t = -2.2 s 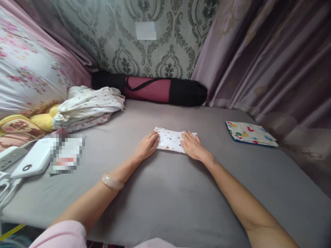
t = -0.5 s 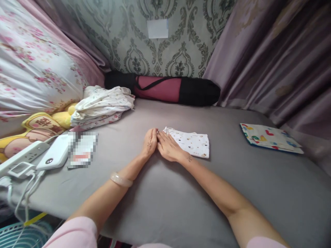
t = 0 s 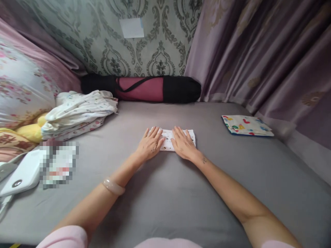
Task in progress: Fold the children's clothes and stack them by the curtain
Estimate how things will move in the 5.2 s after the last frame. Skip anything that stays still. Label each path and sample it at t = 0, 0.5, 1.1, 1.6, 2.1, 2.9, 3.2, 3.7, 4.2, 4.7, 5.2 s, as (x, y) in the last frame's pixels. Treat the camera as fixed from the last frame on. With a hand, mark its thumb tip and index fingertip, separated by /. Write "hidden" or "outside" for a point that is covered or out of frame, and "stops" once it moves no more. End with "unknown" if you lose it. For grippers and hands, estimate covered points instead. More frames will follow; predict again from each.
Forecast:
folded white patterned baby garment: (171, 140) (171, 140) (171, 140) (173, 140) (176, 124) (173, 139) stops
left hand: (163, 141)/(163, 133) (161, 135)/(163, 135) (155, 133)/(154, 131) (156, 131)/(156, 128) (154, 125)/(153, 123) (161, 134)/(165, 129) (166, 136)/(163, 129) (159, 138)/(156, 130) (152, 138)/(151, 131) (149, 137)/(150, 131) (148, 136)/(149, 131)
right hand: (172, 140)/(171, 131) (181, 134)/(177, 133) (188, 133)/(186, 132) (190, 134)/(187, 132) (199, 128)/(193, 128) (175, 133)/(171, 128) (168, 138)/(169, 129) (179, 139)/(181, 131) (180, 137)/(180, 128) (168, 138)/(168, 128) (161, 138)/(161, 129)

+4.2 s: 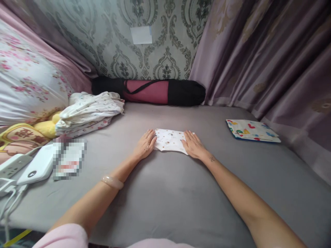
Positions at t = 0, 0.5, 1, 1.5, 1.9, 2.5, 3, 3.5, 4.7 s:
folded white patterned baby garment: (173, 141) (173, 141) (173, 141) (173, 141) (173, 141) (173, 141) (179, 142) (178, 142) (260, 134)
left hand: (156, 139)/(155, 132) (153, 137)/(154, 132) (152, 136)/(153, 132) (149, 134)/(151, 131) (147, 133)/(149, 130) (158, 140)/(159, 136) (158, 136)/(155, 139) (162, 136)/(156, 137) (238, 125)/(233, 122)
right hand: (183, 139)/(184, 131) (172, 139)/(172, 130) (164, 139)/(165, 130) (156, 139)/(157, 130) (151, 140)/(153, 132) (178, 133)/(176, 128) (198, 139)/(199, 141) unknown

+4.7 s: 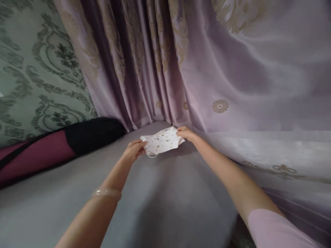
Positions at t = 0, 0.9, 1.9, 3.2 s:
folded white patterned baby garment: (162, 141) (166, 134) stops
left hand: (149, 142)/(146, 141) (155, 139)/(154, 139) (118, 171)/(119, 169) outside
right hand: (177, 136)/(173, 135) (180, 129)/(179, 129) (154, 144)/(151, 138) outside/(54, 237)

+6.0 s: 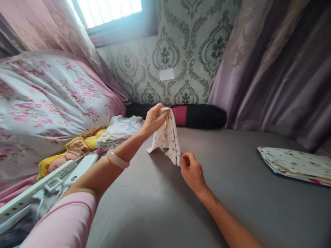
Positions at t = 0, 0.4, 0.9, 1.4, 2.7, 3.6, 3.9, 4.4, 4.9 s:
white long-sleeved buttoned baby shirt: (167, 136) (169, 138) (173, 148) (185, 159) (193, 166) (191, 161) (193, 161) (194, 159) (195, 159)
left hand: (169, 111)/(165, 115) (175, 115)/(167, 120) (172, 126)/(169, 130) (179, 149)/(180, 143) (192, 154)/(192, 161) (179, 150)/(181, 158) (180, 169)/(183, 161) (180, 158)/(180, 148) (183, 152)/(178, 149)
right hand: (183, 159)/(181, 159) (181, 157)/(175, 151) (195, 147)/(193, 154) (203, 151)/(203, 151) (207, 158)/(202, 157) (205, 146)/(204, 145) (210, 145)/(210, 145) (212, 147)/(213, 146) (211, 147)/(213, 146)

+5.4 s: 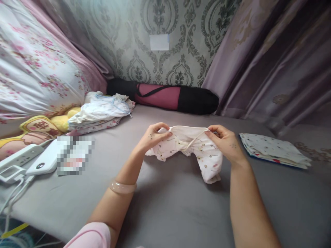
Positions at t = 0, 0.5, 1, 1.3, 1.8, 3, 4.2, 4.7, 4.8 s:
white long-sleeved buttoned baby shirt: (187, 143) (182, 143) (182, 137) (179, 134) (192, 127) (186, 120) (184, 130) (190, 126) (185, 132)
left hand: (172, 134)/(170, 131) (170, 129)/(165, 131) (159, 111)/(158, 113) (156, 90)/(156, 92) (162, 79)/(158, 81) (176, 86)/(170, 88) (171, 98)/(167, 98) (175, 101)/(174, 102) (175, 95)/(172, 96)
right hand: (205, 132)/(206, 132) (203, 131)/(203, 131) (209, 115)/(209, 115) (224, 104)/(220, 105) (231, 87)/(228, 89) (226, 90)/(222, 93) (219, 110)/(216, 111) (220, 115)/(217, 114) (218, 106)/(215, 107)

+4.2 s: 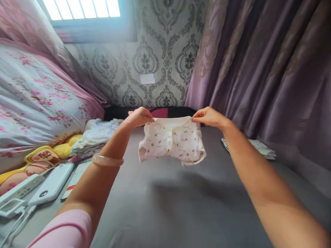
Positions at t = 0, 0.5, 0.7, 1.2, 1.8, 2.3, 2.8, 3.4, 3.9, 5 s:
white long-sleeved buttoned baby shirt: (172, 140) (175, 136) (173, 142) (173, 128) (175, 142) (178, 209) (169, 197) (170, 175) (169, 166) (169, 164)
left hand: (160, 119)/(157, 119) (162, 120)/(162, 121) (162, 116)/(160, 117) (155, 108)/(157, 108) (141, 122)/(147, 115) (131, 142)/(136, 137) (157, 157)/(155, 159) (159, 146)/(157, 147) (159, 141)/(157, 141) (188, 150)/(187, 146)
right hand: (191, 123)/(191, 124) (192, 126)/(192, 125) (190, 120)/(190, 121) (190, 109)/(191, 111) (208, 123)/(206, 119) (231, 150)/(221, 143) (186, 158)/(186, 159) (184, 147)/(184, 148) (182, 143)/(183, 143) unknown

